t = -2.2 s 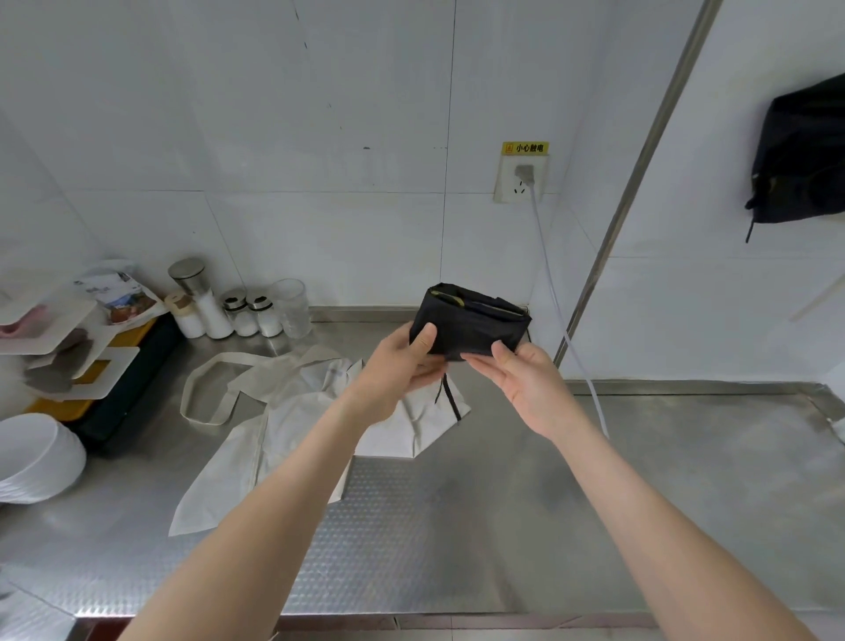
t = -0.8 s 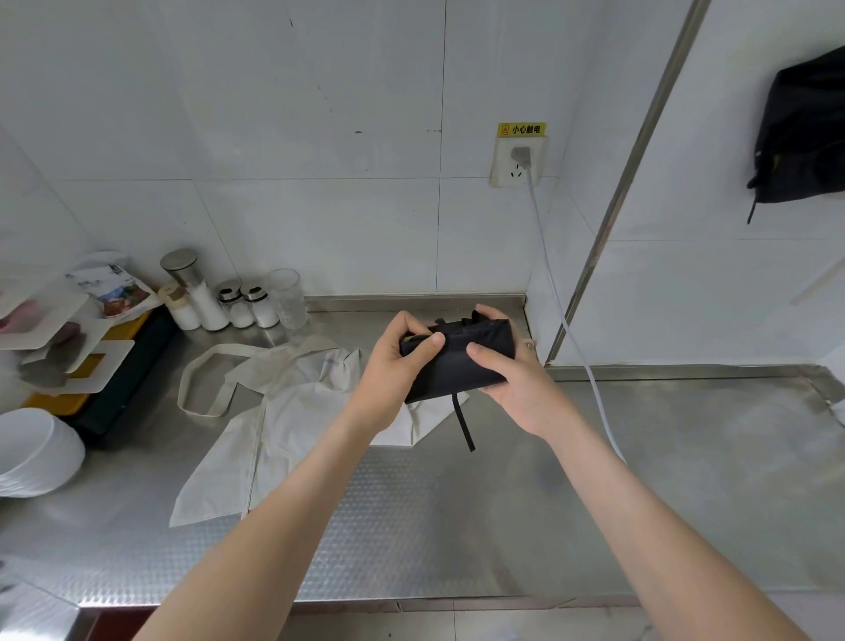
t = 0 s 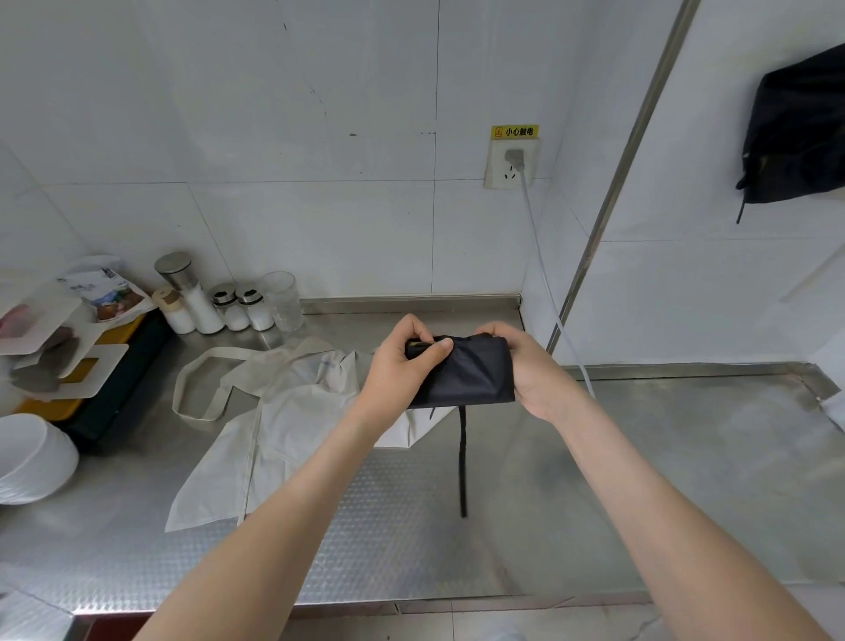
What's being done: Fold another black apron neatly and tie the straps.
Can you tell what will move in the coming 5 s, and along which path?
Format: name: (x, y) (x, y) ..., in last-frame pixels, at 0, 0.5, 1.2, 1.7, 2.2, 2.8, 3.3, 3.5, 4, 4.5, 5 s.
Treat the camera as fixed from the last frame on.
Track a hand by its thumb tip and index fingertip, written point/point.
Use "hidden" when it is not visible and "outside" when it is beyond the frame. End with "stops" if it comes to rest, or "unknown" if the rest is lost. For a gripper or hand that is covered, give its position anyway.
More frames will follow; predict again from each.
folded black apron: (462, 371) (461, 368) (460, 411) (456, 454) (475, 437) (464, 440) (430, 359) (428, 360) (429, 350) (423, 363) (419, 439)
left hand: (448, 341)/(426, 353) (444, 333)/(424, 343) (454, 392)/(442, 384) (460, 434)/(431, 428) (469, 420)/(463, 384) (469, 411)/(458, 399) (411, 359)/(411, 364) (405, 371)/(417, 372) (412, 367)/(432, 363) (400, 370)/(407, 376) (387, 441)/(384, 427)
right hand: (478, 345)/(466, 344) (469, 341)/(469, 336) (475, 366)/(450, 358) (466, 389)/(470, 402) (460, 390)/(465, 388) (488, 389)/(486, 403) (507, 393)/(451, 346) (464, 396)/(454, 346) (441, 366)/(448, 318) (475, 386)/(466, 402) (459, 455)/(457, 466)

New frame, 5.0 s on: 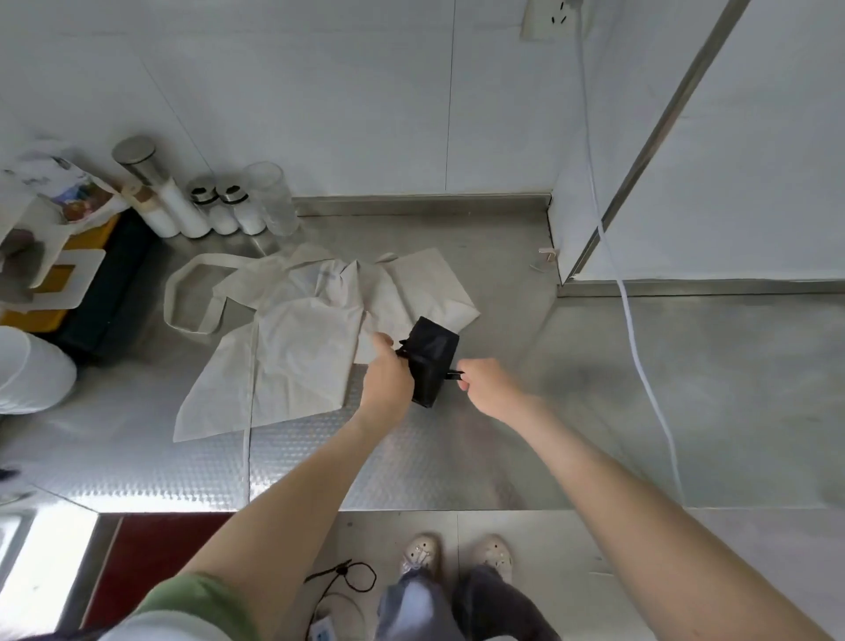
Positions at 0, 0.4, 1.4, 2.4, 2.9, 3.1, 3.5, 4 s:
folded black apron: (428, 361) (444, 396) (443, 405) (440, 406) (442, 407) (445, 406) (443, 400) (444, 399)
left hand: (393, 362)/(390, 347) (440, 425)/(452, 389) (475, 390)/(481, 400) (456, 379)/(458, 395) (456, 384)/(466, 391) (460, 389)/(468, 397) (436, 370)/(441, 390) (424, 369)/(427, 385)
right hand: (470, 378)/(468, 390) (478, 393)/(473, 396) (504, 389)/(519, 409) (454, 404)/(458, 397) (462, 398)/(458, 400) (469, 381)/(466, 390) (511, 365)/(501, 375) (488, 400)/(491, 410)

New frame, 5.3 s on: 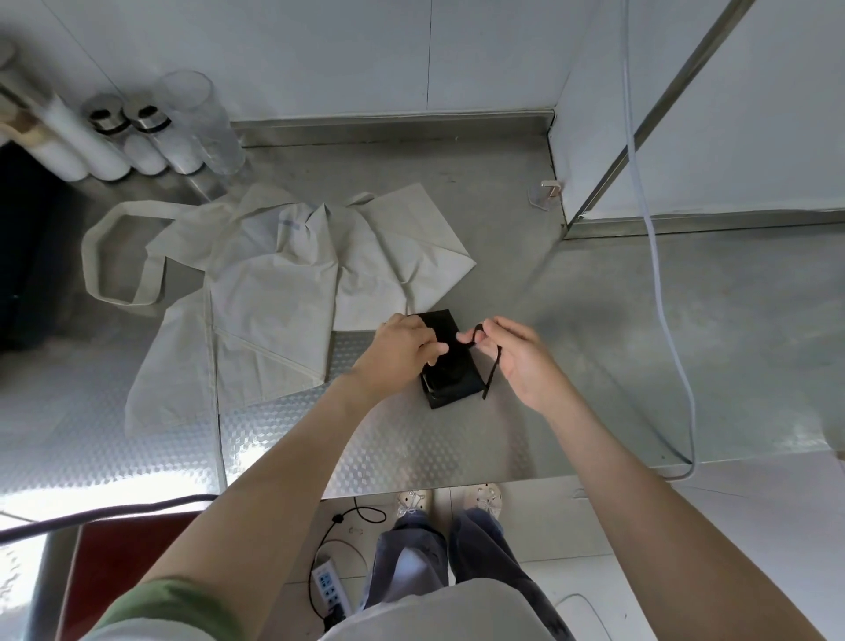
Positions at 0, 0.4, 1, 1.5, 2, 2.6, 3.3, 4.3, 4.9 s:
folded black apron: (448, 361) (437, 360) (444, 367) (449, 368) (441, 365) (444, 377) (443, 375) (434, 378) (437, 387)
left hand: (440, 340)/(431, 357) (413, 308)/(414, 338) (451, 315)/(440, 336) (459, 347)/(452, 346) (452, 343)/(459, 352) (460, 348)/(460, 360) (451, 342)/(446, 368) (451, 358)/(464, 366) (460, 371)/(458, 371)
right hand: (482, 324)/(477, 339) (469, 336)/(453, 339) (458, 345)/(447, 347) (463, 338)/(464, 347) (481, 342)/(464, 325) (469, 353)/(475, 338) (474, 353)/(466, 363) (456, 368)/(450, 375) (462, 384)/(459, 378)

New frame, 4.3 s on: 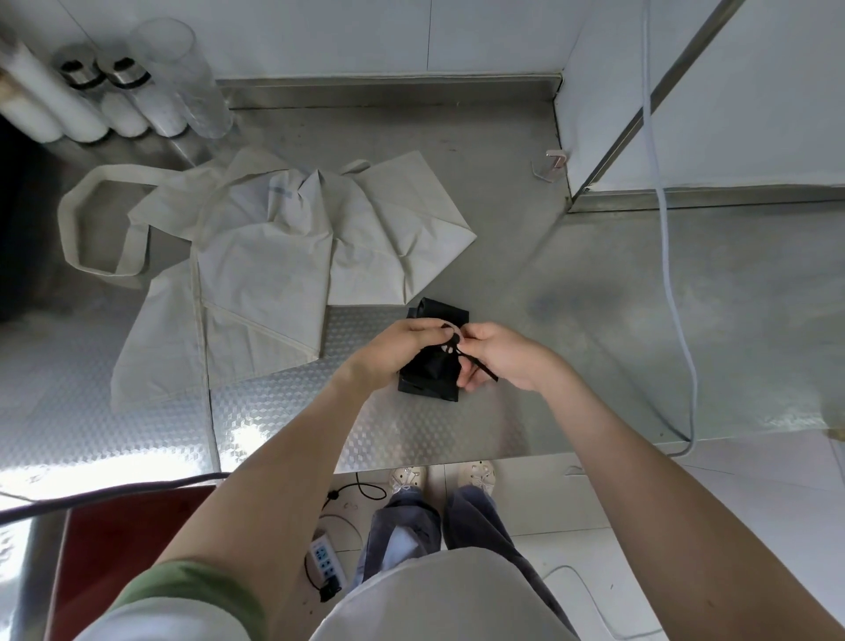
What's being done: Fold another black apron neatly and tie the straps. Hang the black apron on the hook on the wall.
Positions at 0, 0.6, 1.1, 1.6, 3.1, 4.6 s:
folded black apron: (433, 354) (436, 363) (441, 358) (444, 359) (602, 287) hidden
left hand: (451, 334)/(464, 342) (460, 348)/(458, 348) (433, 359)/(444, 339) (431, 356)/(455, 347) (575, 258)/(601, 294) unknown
right hand: (456, 344)/(450, 351) (462, 361)/(459, 355) (462, 346)/(465, 351) (465, 348)/(471, 355) (637, 266)/(644, 286) unknown

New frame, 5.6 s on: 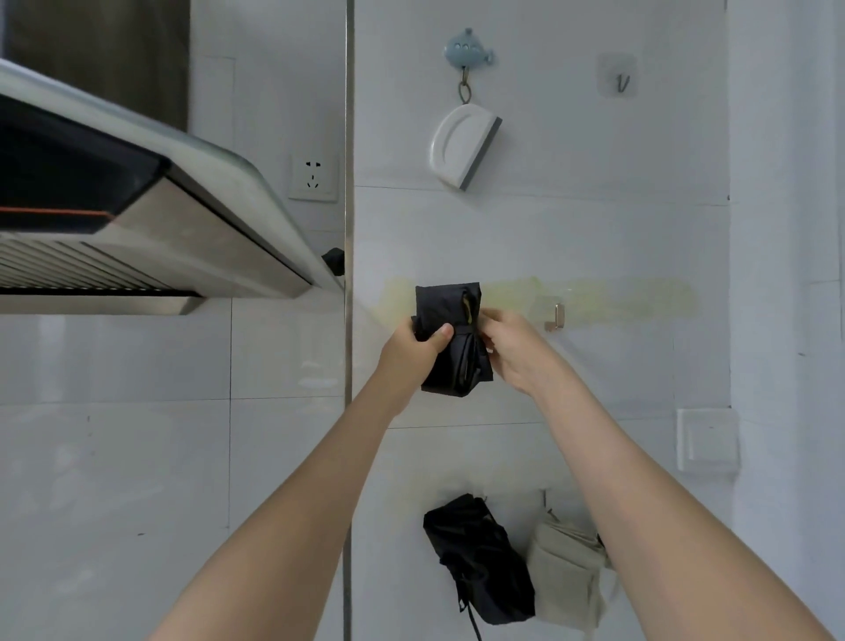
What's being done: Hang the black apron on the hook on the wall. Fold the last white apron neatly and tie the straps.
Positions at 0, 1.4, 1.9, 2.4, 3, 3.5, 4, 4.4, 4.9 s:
folded black apron: (453, 338) (463, 346) (466, 336) (428, 390) stops
left hand: (450, 322)/(440, 322) (447, 323)/(446, 336) (428, 359)/(405, 335) outside outside outside outside outside outside
right hand: (466, 316)/(459, 324) (462, 333)/(462, 321) (445, 369)/(470, 364) outside outside outside outside outside outside

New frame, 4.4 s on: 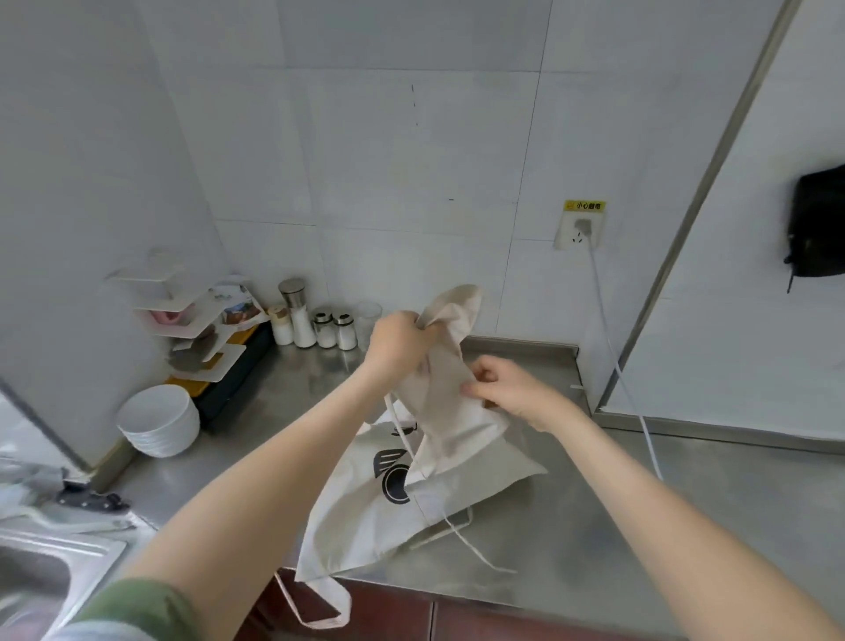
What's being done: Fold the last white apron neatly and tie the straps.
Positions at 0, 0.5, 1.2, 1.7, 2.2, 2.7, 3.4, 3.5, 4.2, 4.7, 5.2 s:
white printed cooking apron: (416, 456) (403, 457) (451, 464) (411, 468) (384, 496) (420, 541) (382, 528) (363, 516) (398, 558) (394, 544) (387, 542)
left hand: (436, 321)/(420, 345) (349, 372)/(327, 367) (445, 300)/(445, 292) (397, 319)/(387, 270) (367, 330)/(353, 339) (391, 358)/(374, 373) (341, 312)/(344, 330) (302, 295)/(315, 316) (399, 423)/(385, 341) (438, 373)/(435, 382) (397, 410)/(393, 410)
right hand: (461, 389)/(469, 385) (506, 318)/(506, 314) (470, 314)/(488, 273) (423, 334)/(415, 343) (422, 408)/(417, 402) (431, 411)/(439, 422) (456, 417)/(477, 419) (469, 403)/(479, 402) (441, 406)/(460, 404) (477, 472)/(481, 457) (506, 390)/(498, 403)

